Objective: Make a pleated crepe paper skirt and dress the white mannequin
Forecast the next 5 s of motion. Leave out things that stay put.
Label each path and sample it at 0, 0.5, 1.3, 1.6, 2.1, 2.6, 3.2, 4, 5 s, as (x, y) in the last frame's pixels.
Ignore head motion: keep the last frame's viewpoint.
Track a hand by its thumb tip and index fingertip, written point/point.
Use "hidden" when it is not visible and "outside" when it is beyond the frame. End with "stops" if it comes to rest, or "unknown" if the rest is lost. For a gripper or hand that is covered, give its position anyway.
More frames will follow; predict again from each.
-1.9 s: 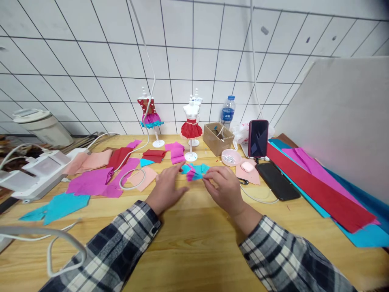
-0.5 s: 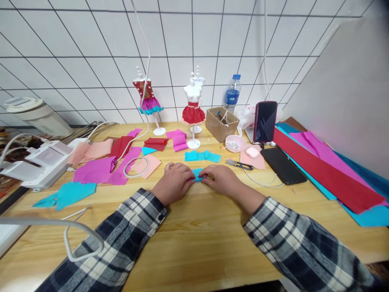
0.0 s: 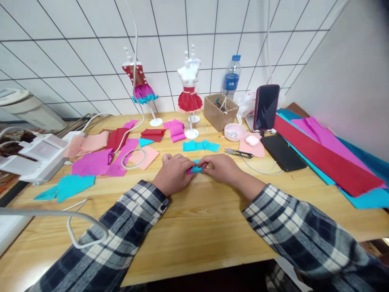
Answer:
left hand: (195, 174)/(196, 168) (193, 170)/(192, 169) (192, 170)/(194, 173) (194, 168)/(194, 171) (195, 168)/(195, 161) (194, 165)/(194, 165) (193, 170)/(191, 170) (188, 170)/(188, 171) (190, 169)/(192, 162)
right hand: (202, 170)/(199, 167) (201, 168)/(200, 168) (198, 171)/(202, 166) (201, 160)/(204, 160) (200, 163)/(199, 165) (196, 166)/(195, 160) (197, 169)/(194, 166) (202, 167)/(196, 167) (200, 168)/(197, 167)

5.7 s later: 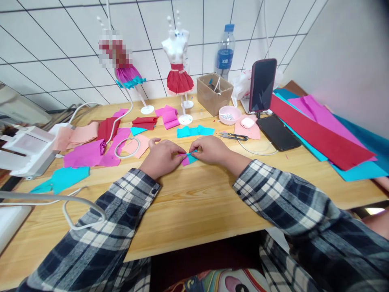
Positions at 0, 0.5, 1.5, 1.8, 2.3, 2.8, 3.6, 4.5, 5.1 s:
left hand: (185, 156)/(185, 156) (184, 156)/(184, 157) (184, 159)/(184, 163) (187, 155)/(185, 153) (186, 161)/(183, 160) (187, 163)/(183, 163) (181, 153)/(181, 153) (186, 157)/(185, 158) (187, 155)/(186, 156)

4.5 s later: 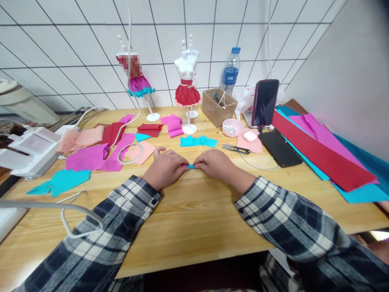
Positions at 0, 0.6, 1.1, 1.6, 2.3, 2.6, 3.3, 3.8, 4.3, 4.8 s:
right hand: (195, 165)/(193, 166) (199, 166)/(198, 166) (198, 166)/(199, 165) (199, 161)/(197, 163) (199, 166)/(195, 166) (199, 166)/(196, 167) (200, 170)/(199, 172) (202, 173)/(196, 168) (199, 167)/(196, 163) (203, 164)/(194, 157)

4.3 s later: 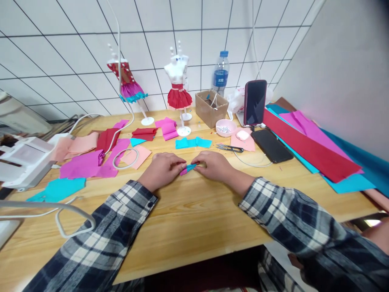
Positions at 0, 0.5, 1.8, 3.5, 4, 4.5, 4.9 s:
pleated blue and magenta crepe paper piece: (189, 169) (189, 168) (189, 167) (181, 164) stops
thin white tape roll: (125, 159) (125, 159) (125, 159) hidden (128, 155) (159, 148) (182, 148)
left hand: (187, 166)/(187, 165) (186, 168)/(187, 168) (184, 168)/(186, 169) (150, 153)/(150, 154) (129, 163)/(127, 163) (166, 161)/(163, 159) (185, 173)/(188, 167)
right hand: (195, 168)/(192, 164) (198, 165)/(189, 159) (204, 169)/(191, 170) (207, 162)/(195, 162) (206, 161)/(193, 159) (188, 165)/(188, 158) (187, 161)/(187, 155)

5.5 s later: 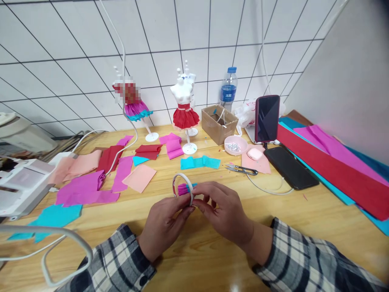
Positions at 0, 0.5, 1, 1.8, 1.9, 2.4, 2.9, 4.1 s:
thin white tape roll: (183, 190) (182, 192) (184, 190) (140, 175) stops
left hand: (191, 207)/(196, 198) (192, 207)/(195, 201) (182, 201)/(187, 201) (188, 208)/(190, 207) (195, 211)/(194, 213) (188, 201)/(192, 206) (190, 207)/(197, 207) (185, 204)/(191, 203)
right hand: (196, 201)/(192, 196) (197, 200)/(192, 196) (197, 207)/(191, 209) (197, 201)/(199, 205) (196, 204)/(197, 208) (201, 200)/(197, 195) (198, 207)/(191, 202) (194, 205)/(187, 201)

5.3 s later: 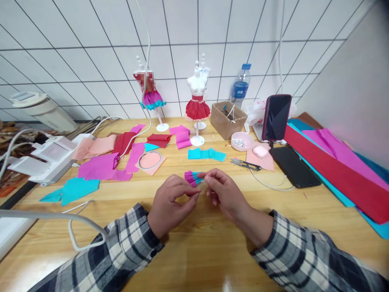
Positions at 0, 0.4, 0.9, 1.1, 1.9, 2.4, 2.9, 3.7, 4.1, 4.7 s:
left hand: (196, 193)/(199, 194) (196, 197)/(201, 199) (190, 191)/(196, 191) (188, 188)/(194, 188) (192, 190)/(196, 191) (191, 188)/(196, 186) (194, 176)/(193, 165) (198, 177)/(198, 175) (195, 177)/(196, 179) (199, 180)/(199, 183)
right hand: (204, 179)/(208, 183) (226, 131)/(231, 135) (239, 106)/(234, 102) (229, 133)/(224, 129) (194, 185)/(196, 186) (195, 186)/(191, 185) (214, 165)/(211, 166) (204, 176)/(202, 152) (206, 172)/(203, 155) (203, 177)/(200, 179)

